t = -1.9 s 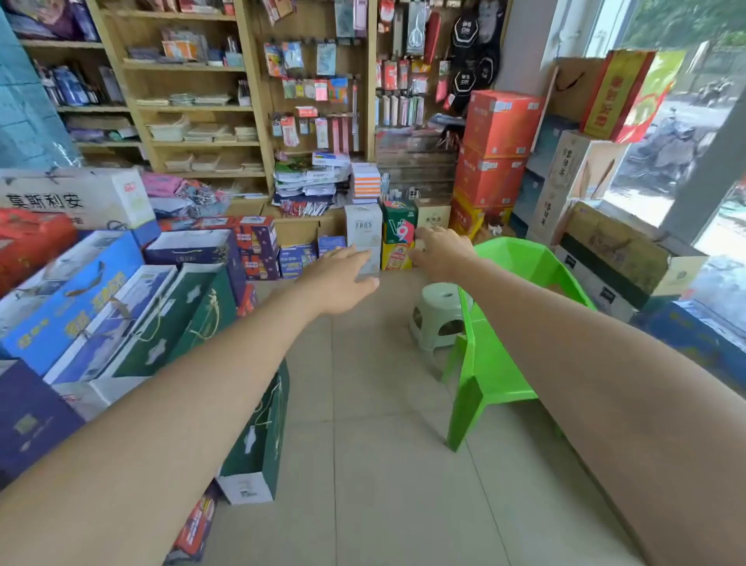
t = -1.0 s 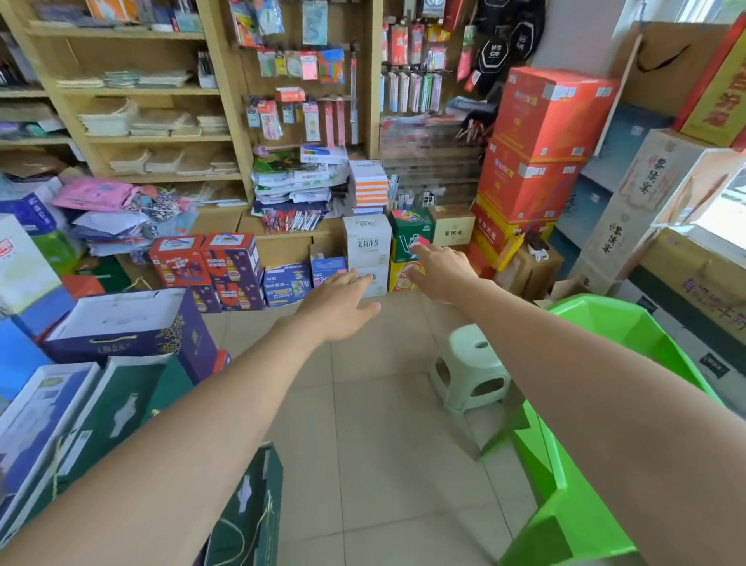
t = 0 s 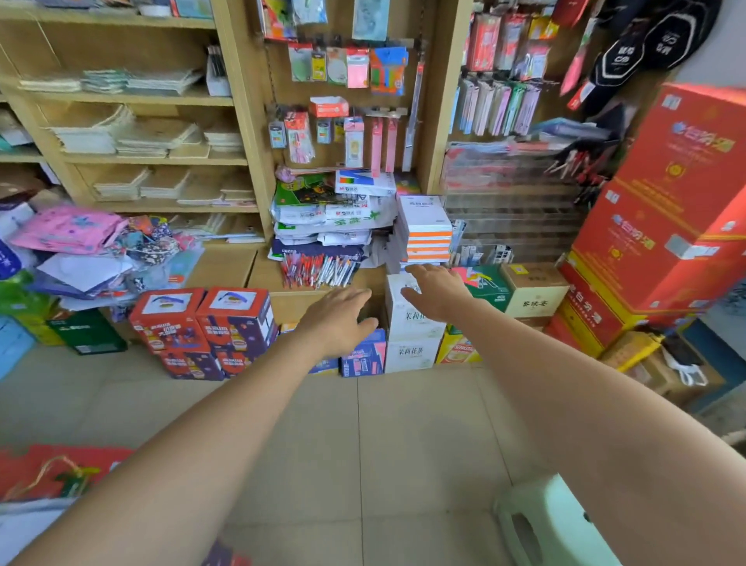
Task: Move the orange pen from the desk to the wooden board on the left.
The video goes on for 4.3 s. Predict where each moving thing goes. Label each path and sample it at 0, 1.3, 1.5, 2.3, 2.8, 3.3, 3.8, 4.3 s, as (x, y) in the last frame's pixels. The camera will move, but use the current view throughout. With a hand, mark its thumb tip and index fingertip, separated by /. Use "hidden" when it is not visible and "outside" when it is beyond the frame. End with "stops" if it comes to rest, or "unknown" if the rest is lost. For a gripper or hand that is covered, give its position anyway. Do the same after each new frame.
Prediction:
left hand: (376, 315)/(370, 284) (303, 178)/(302, 170) (295, 174)/(297, 167) (299, 203)/(300, 202) (306, 252)/(310, 249) (313, 267)/(317, 259) (322, 266)/(319, 267) (326, 270)/(320, 272)
right hand: (403, 286)/(408, 266) (321, 176)/(327, 171) (314, 172)/(321, 168) (317, 206)/(321, 204) (328, 250)/(332, 249) (335, 266)/(339, 268) (344, 268)/(347, 271) (336, 271)/(342, 274)

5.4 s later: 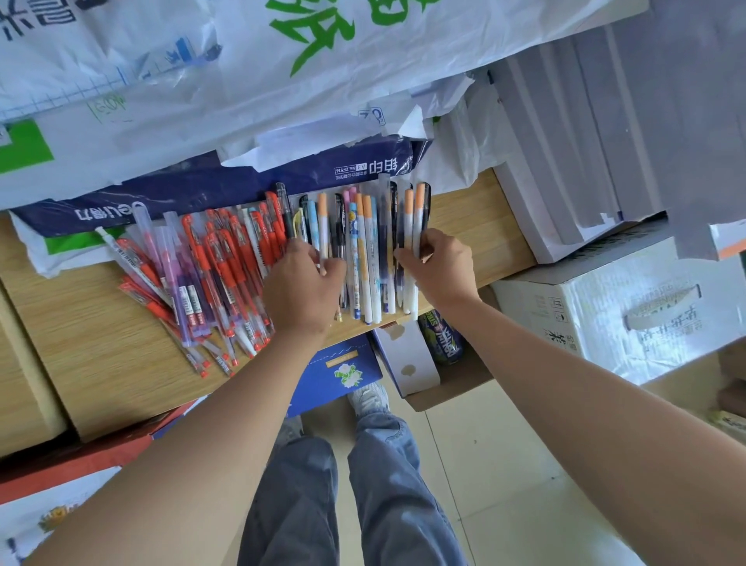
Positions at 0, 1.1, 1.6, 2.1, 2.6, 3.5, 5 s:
small bunch of orange-capped white pens: (368, 257) (375, 252) (387, 251) (354, 249) (340, 257) outside outside
bunch of orange-capped white pens: (411, 251) (409, 254) (435, 251) (435, 248) (431, 249) outside outside
left hand: (325, 255)/(318, 262) (387, 259)/(373, 274) (385, 256)/(376, 271) (360, 247)/(360, 270) (341, 259)/(348, 267) outside outside
right hand: (399, 250)/(415, 262) (386, 258)/(404, 265) (419, 252)/(425, 253) (426, 248)/(434, 254) (422, 248)/(427, 259) outside outside

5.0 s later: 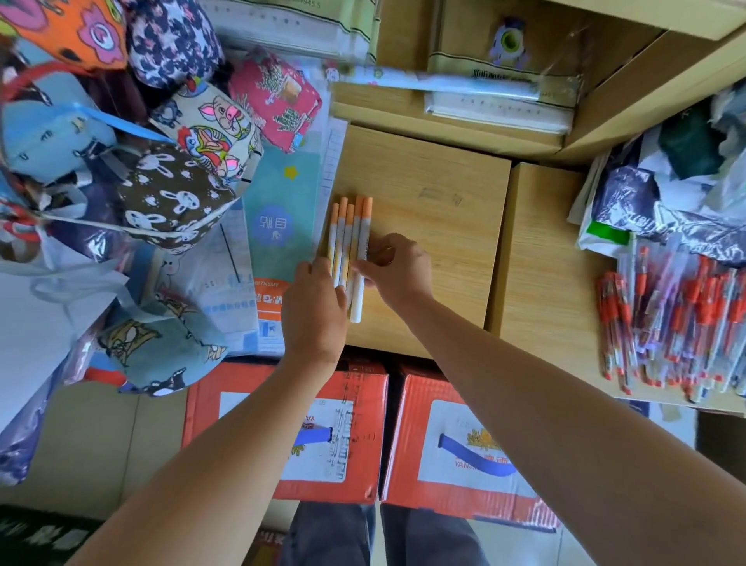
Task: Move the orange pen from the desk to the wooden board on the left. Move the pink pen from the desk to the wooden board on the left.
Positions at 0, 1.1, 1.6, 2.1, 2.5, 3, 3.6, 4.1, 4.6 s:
orange-capped white pen: hidden hidden hidden hidden outside outside (740, 335) (742, 335) outside
pair of orange-capped white pens: hidden hidden hidden hidden hidden hidden hidden (732, 339) (745, 331)
left hand: (339, 281)/(329, 265) (592, 339)/(584, 343) outside outside outside outside outside outside outside
right hand: (356, 265)/(369, 253) (624, 347)/(620, 354) outside outside outside outside outside outside outside

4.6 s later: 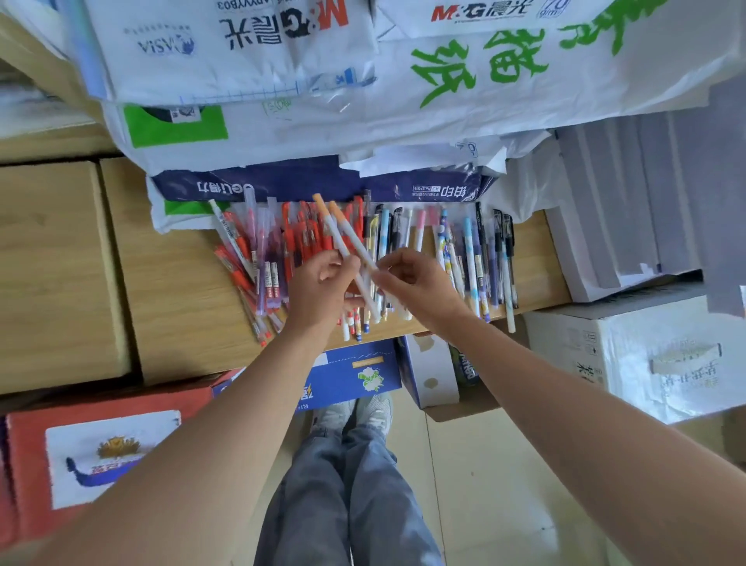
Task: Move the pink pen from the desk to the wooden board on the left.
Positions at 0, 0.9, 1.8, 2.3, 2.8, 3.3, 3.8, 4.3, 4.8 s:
orange-capped white pen: (344, 253) outside outside stops
pair of orange-capped white pens: (368, 259) (25, 329) (21, 313) stops
pair of translucent pink pens: (256, 247) (256, 247) (256, 247) (256, 247) (259, 252) (257, 248) (255, 253) (231, 251) (206, 266)
bunch of translucent pink pens: (273, 257) (273, 257) (273, 257) (273, 257) (273, 257) (273, 257) (274, 254) (263, 255) (257, 258)
left hand: (357, 259)/(362, 262) outside outside (224, 303)/(228, 298) (261, 281)/(257, 285) (269, 269)/(257, 284) (271, 260)/(256, 278) (242, 268)/(236, 286) (217, 283)/(218, 300)
right hand: (373, 274)/(376, 274) outside/(11, 343) (19, 327)/(11, 325) (288, 279)/(291, 273) (300, 265)/(315, 252) (303, 261)/(305, 253) (291, 263)/(288, 251) (263, 262)/(290, 250) (244, 270)/(275, 268)

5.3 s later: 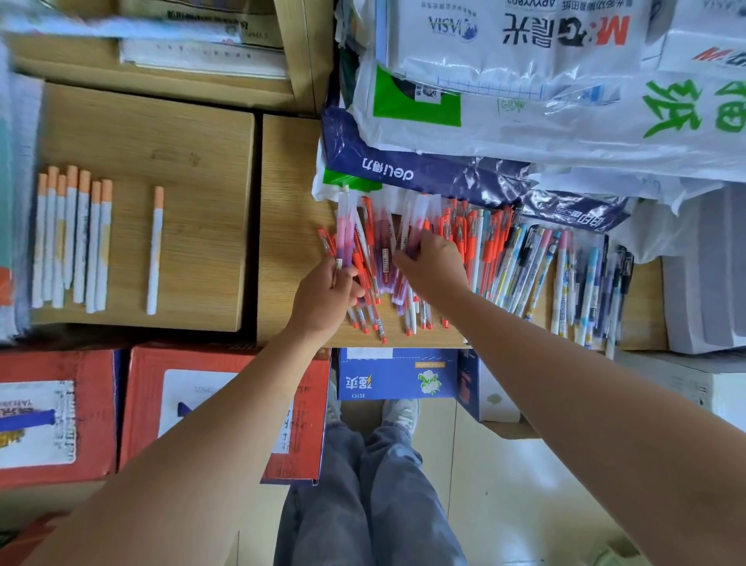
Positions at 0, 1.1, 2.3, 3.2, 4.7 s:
pair of orange-capped white pens: (155, 250) (155, 250) (155, 250) (155, 250) (113, 228)
pair of translucent pink pens: (345, 245) (328, 257) (305, 239) (136, 233) (163, 235)
bunch of translucent pink pens: (409, 245) (389, 239) (395, 231) (214, 247) (199, 231)
left hand: (348, 265)/(354, 269) (331, 279)/(342, 282) (307, 263)/(313, 269) (122, 255)/(139, 257) (103, 251)/(108, 220)
right hand: (402, 251)/(409, 259) (379, 244)/(395, 248) (378, 237)/(388, 253) (186, 248)/(201, 261) (183, 232)/(204, 198)

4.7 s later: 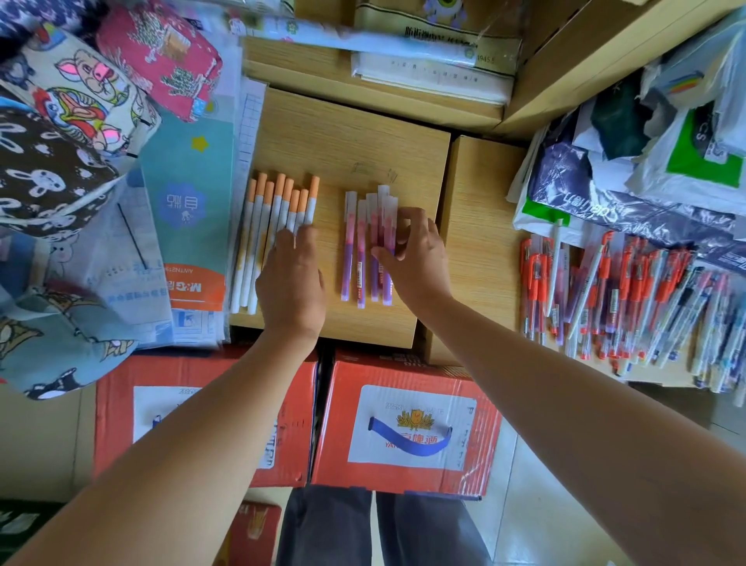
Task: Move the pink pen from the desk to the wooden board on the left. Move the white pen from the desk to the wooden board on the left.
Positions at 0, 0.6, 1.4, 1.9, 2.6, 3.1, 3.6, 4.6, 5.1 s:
pair of translucent pink pens: (353, 249) (358, 247) (351, 247) (351, 247) (351, 247) (361, 237) (348, 247) (375, 254) (375, 254)
bunch of translucent pink pens: (381, 246) (383, 245) (374, 247) (374, 247) (374, 247) (385, 235) (372, 248) (398, 254) (398, 254)
translucent pink pen: hidden hidden hidden (550, 284) (552, 296) (449, 259) (399, 252) (410, 255) (410, 255)
left hand: (303, 262)/(309, 231) (346, 257)/(343, 225) (478, 288)/(478, 286) (529, 314)/(552, 287) (559, 288)/(548, 300) (418, 255)/(408, 240) (375, 271)/(337, 219) (521, 321)/(538, 296) (516, 310)/(523, 288)
right hand: (375, 248)/(398, 216) (392, 249)/(404, 230) (543, 276)/(542, 276) (561, 299)/(568, 298) (547, 317)/(554, 320) (444, 274)/(444, 276) (400, 264)/(406, 248) (546, 305)/(550, 297) (551, 283)/(556, 286)

